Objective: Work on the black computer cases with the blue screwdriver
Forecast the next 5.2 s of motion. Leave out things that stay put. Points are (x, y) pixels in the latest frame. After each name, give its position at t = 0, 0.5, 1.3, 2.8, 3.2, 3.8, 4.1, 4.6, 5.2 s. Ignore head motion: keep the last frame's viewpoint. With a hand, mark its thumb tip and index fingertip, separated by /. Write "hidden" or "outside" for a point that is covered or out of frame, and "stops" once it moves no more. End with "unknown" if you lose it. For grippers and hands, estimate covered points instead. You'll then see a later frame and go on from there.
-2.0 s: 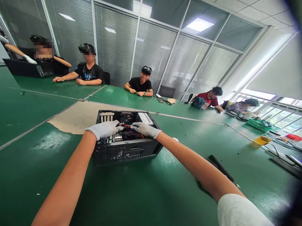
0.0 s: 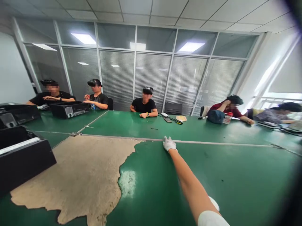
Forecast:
right hand: (164, 142)/(165, 138) (148, 147)/(147, 145) unknown

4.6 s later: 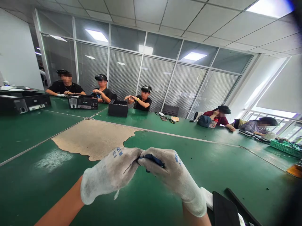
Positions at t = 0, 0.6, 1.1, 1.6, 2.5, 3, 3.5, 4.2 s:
left hand: (138, 159)/(138, 167) (141, 165)/(139, 170) (142, 167)/(141, 169) (138, 161)/(141, 159) (140, 163)/(145, 152) (133, 164)/(144, 158) (139, 163)/(148, 147) (139, 166)/(149, 155)
right hand: (140, 159)/(141, 167) (142, 161)/(148, 170) (143, 162)/(149, 171) (144, 161)/(140, 161) (146, 161)/(143, 165) (145, 161)/(143, 165) (148, 160)/(142, 165) (147, 165)/(145, 173)

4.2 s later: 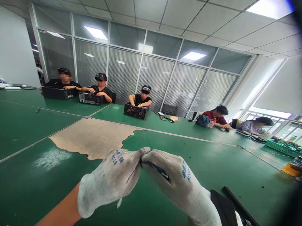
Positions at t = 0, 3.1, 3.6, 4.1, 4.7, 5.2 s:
black open computer case: (135, 111) (112, 155) (47, 117) (47, 117) (47, 117) hidden
left hand: (138, 165)/(148, 154) (138, 161)/(142, 160) (142, 175)/(144, 171) (140, 174)/(147, 166) (152, 183)/(153, 174) (152, 182)/(150, 177)

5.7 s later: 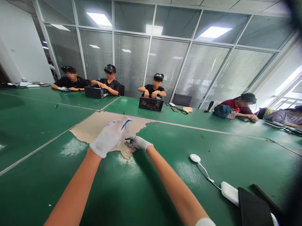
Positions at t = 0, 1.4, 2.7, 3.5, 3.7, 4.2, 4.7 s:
thin metal strip: hidden hidden (132, 134) (128, 155) (127, 164) hidden hidden
left hand: (121, 128)/(130, 124) (110, 126)/(127, 120) (104, 124)/(121, 114) (95, 122)/(110, 114) (94, 123)/(109, 115) (87, 122)/(105, 115) (92, 126)/(106, 115)

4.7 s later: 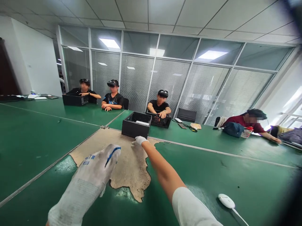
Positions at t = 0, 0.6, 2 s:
black computer case with blue fan: (136, 126) (137, 127) outside
left hand: (102, 167)/(120, 150) (92, 170)/(115, 150) (148, 174)/(156, 168)
right hand: (132, 139)/(135, 139) (139, 130)/(141, 124) unknown

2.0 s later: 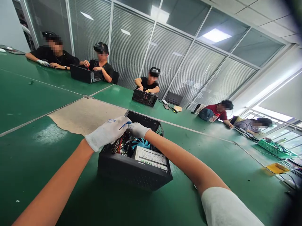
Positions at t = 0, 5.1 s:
left hand: (120, 126)/(128, 125) (140, 128)/(141, 124)

